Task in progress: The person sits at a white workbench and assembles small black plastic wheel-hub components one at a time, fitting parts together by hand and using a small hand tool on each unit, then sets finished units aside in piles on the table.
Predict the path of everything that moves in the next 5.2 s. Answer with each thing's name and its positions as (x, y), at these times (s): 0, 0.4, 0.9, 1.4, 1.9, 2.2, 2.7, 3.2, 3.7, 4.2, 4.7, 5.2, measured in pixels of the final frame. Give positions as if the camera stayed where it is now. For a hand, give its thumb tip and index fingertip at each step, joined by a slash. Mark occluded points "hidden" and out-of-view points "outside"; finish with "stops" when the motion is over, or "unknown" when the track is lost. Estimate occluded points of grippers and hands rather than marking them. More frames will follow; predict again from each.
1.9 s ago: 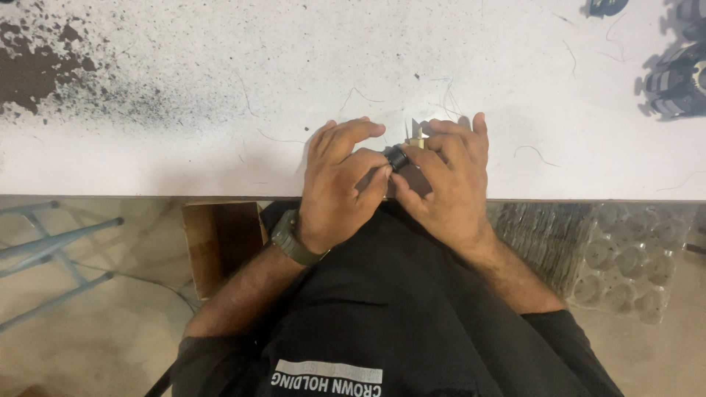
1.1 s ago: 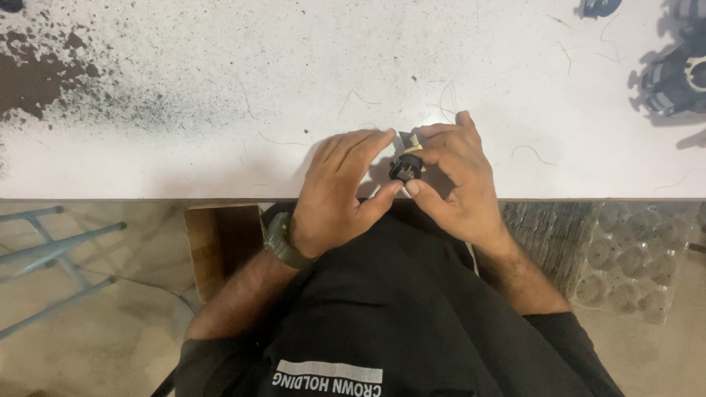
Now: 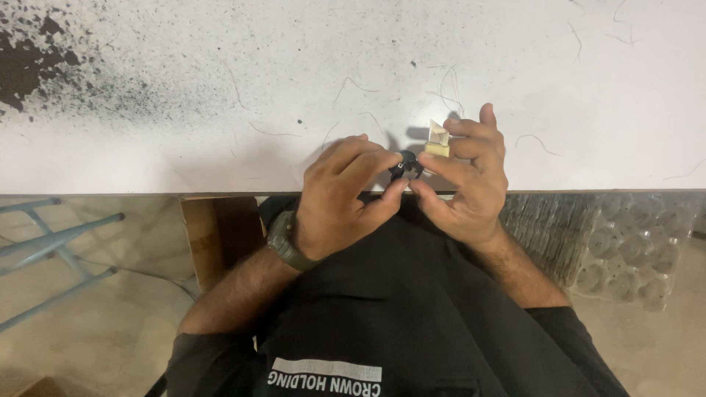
small blade knife with yellowish taped handle: (438, 141) (430, 151) (439, 132) (425, 131) (418, 109) (419, 113) (419, 117) (419, 123) (415, 125) (423, 180) (426, 182) (541, 52)
black plastic spool-shaped hub: (406, 167) (401, 166) (406, 169) (408, 157) (396, 139) (394, 143) (394, 145) (396, 148) (394, 154) (400, 154) (401, 155) (480, 24)
left hand: (400, 184)/(394, 159) (400, 184)/(394, 160) (401, 184)/(395, 158) (400, 175)/(400, 150) (380, 153)/(380, 135) (370, 150)/(361, 136) (369, 164)/(364, 149) (374, 163)/(372, 157) (376, 155)/(374, 149) (388, 162)/(375, 160) (392, 163)/(380, 161) (341, 117)/(336, 114)
right hand: (409, 183)/(423, 161) (405, 183)/(415, 168) (419, 176)/(429, 154) (412, 164)/(419, 152) (396, 160)/(407, 124) (394, 160)/(408, 129) (393, 161)/(407, 132) (394, 163)/(408, 138) (393, 169)/(404, 141) (414, 172)/(424, 163) (413, 171)/(418, 163) (528, 70)/(535, 57)

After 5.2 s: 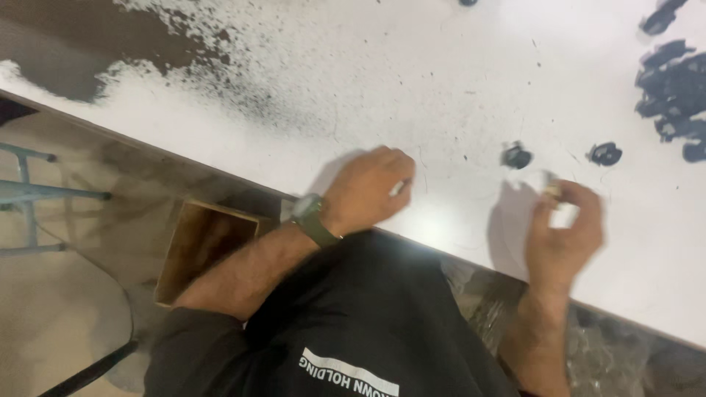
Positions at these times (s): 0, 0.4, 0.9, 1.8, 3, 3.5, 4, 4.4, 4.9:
small blade knife with yellowish taped handle: (553, 190) (511, 203) (323, 226) (523, 223) (472, 217) stops
black plastic spool-shaped hub: (516, 157) (656, 16) (656, 16) hidden hidden hidden hidden hidden hidden
black plastic spool-shaped hub: outside outside outside (432, 183) (453, 226) (457, 228) (453, 223) (450, 224) (448, 225)
left hand: (399, 180)/(397, 177) outside (374, 15)/outside (418, 183)/(439, 177) (430, 234)/(436, 207) (448, 234)/(461, 205) (443, 229)/(446, 223) (437, 232)/(445, 218) (435, 229)/(441, 223)
right hand: (540, 198)/(548, 191) (514, 209)/(518, 201) (329, 228)/(329, 220) (517, 229)/(528, 221) (450, 240)/(466, 230) (454, 241)/(465, 234) (446, 238)/(466, 228) stops

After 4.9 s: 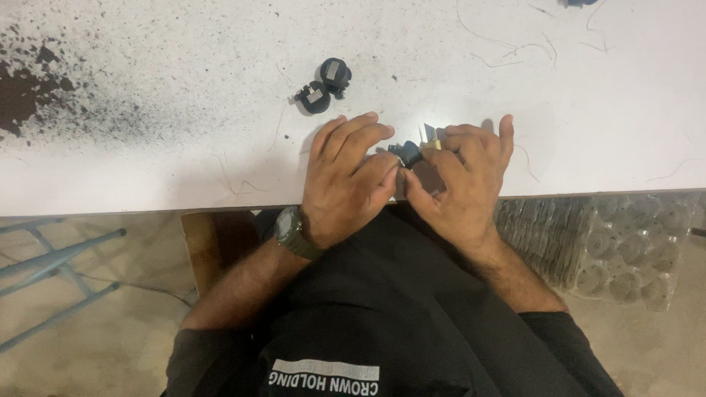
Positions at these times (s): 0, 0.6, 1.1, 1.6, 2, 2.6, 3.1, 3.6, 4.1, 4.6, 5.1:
small blade knife with yellowish taped handle: (434, 139) (426, 140) (424, 140) (426, 137) (423, 138) (423, 141) (419, 143) (416, 144) (423, 138) (429, 202) (532, 105)
black plastic spool-shaped hub: (407, 154) (405, 155) (399, 157) (400, 156) (403, 161) (395, 160) (393, 162) (397, 165) (396, 160) (408, 165) (514, 88)
left hand: (390, 167)/(389, 162) (396, 170)/(398, 164) (385, 169)/(381, 164) (389, 174)/(391, 143) (396, 162)/(395, 150) (379, 158)/(376, 154) (374, 166)/(369, 163) (384, 169)/(384, 164) (375, 166)/(370, 161) (394, 175)/(385, 171) (401, 174)/(410, 149)
right hand: (408, 172)/(424, 152) (406, 174)/(421, 153) (400, 175)/(414, 153) (404, 174)/(417, 151) (403, 176)/(415, 151) (400, 177)/(411, 154) (397, 180)/(410, 158) (394, 182)/(408, 159) (402, 182)/(413, 156) (412, 189)/(419, 183) (507, 119)/(522, 110)

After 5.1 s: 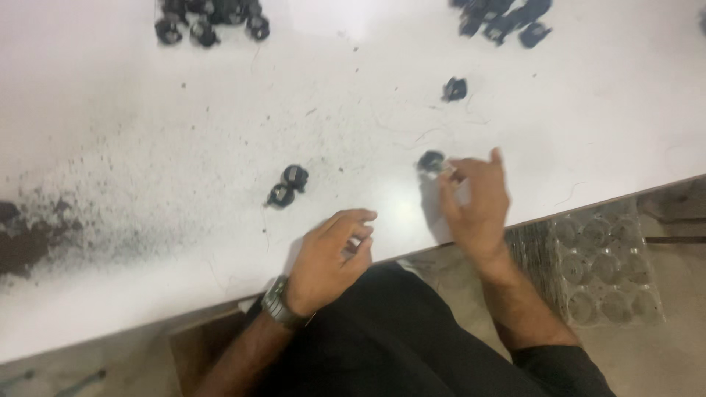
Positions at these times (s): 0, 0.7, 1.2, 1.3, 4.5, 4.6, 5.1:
small blade knife with yellowish taped handle: (448, 171) (346, 167) (415, 77) (425, 76) (412, 140) (404, 145) (396, 149)
left hand: (363, 242)/(366, 221) (202, 180)/(200, 174) (231, 156)/(230, 154) (222, 169)/(222, 167) (165, 244)/(155, 245) (170, 236)/(159, 237) (154, 236)/(142, 237)
right hand: (435, 184)/(441, 176) (347, 174)/(345, 157) (411, 88)/(418, 77) (420, 82)/(425, 68) (411, 146)/(415, 145) (405, 150)/(412, 150) (393, 154)/(399, 154)

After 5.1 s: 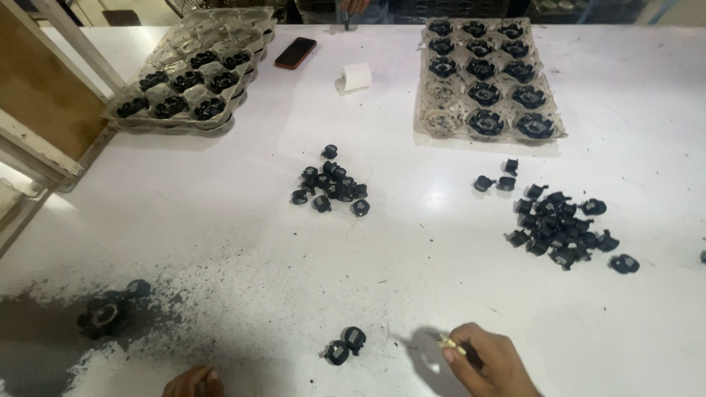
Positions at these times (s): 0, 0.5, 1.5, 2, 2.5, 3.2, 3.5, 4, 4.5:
small blade knife with yellowish taped handle: (451, 344) (470, 299) outside (435, 333) (419, 287) (421, 285) (420, 289) (392, 363) (411, 387)
black plastic spool-shaped hub: (336, 352) (336, 352) (336, 352) (336, 352) (336, 352) (336, 352) (336, 352) outside outside
left hand: (218, 350)/(209, 346) (175, 383)/(172, 380) (350, 350)/(360, 322) (364, 350)/(363, 312) (373, 371)/(373, 327) (343, 385)/(326, 329) (337, 367)/(325, 327) outside/(371, 380) outside
right hand: (448, 350)/(454, 349) (469, 305)/(475, 305) outside (436, 342)/(427, 333) (421, 296)/(422, 295) (420, 289)/(421, 292) (419, 293)/(427, 291) outside/(383, 374) outside

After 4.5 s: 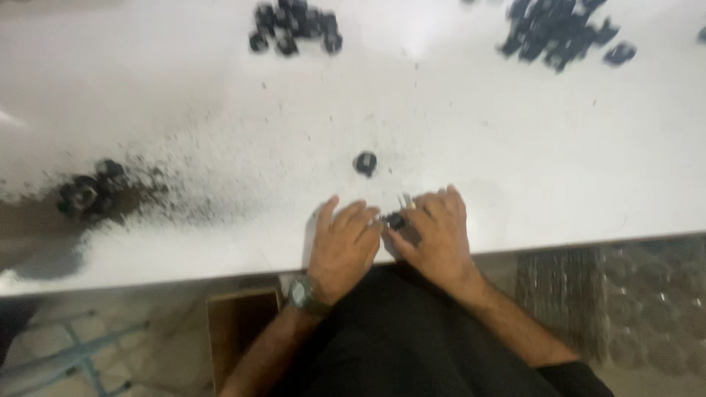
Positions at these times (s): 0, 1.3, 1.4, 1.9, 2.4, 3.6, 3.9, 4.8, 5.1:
small blade knife with yellowish taped handle: (409, 203) (399, 234) (398, 253) (405, 246) (405, 251) (411, 227) (412, 221) (400, 215) (397, 217)
black plastic spool-shaped hub: (394, 222) (397, 229) (399, 230) (387, 221) (386, 222) (386, 224) (375, 214) (387, 233) (389, 237)
left hand: (377, 235)/(381, 222) (365, 245)/(363, 237) (370, 243)/(369, 236) (380, 237)/(378, 230) (382, 241)/(380, 235) (376, 237)/(378, 230) (364, 233)/(358, 229) (370, 242)/(370, 233) (376, 240)/(375, 231)
right hand: (391, 235)/(402, 213) (391, 258)/(394, 243) (391, 255)/(397, 249) (401, 249)/(406, 241) (398, 248)/(402, 240) (400, 249)/(397, 243) (414, 233)/(409, 225) (386, 244)/(397, 226) (388, 251)/(392, 232)

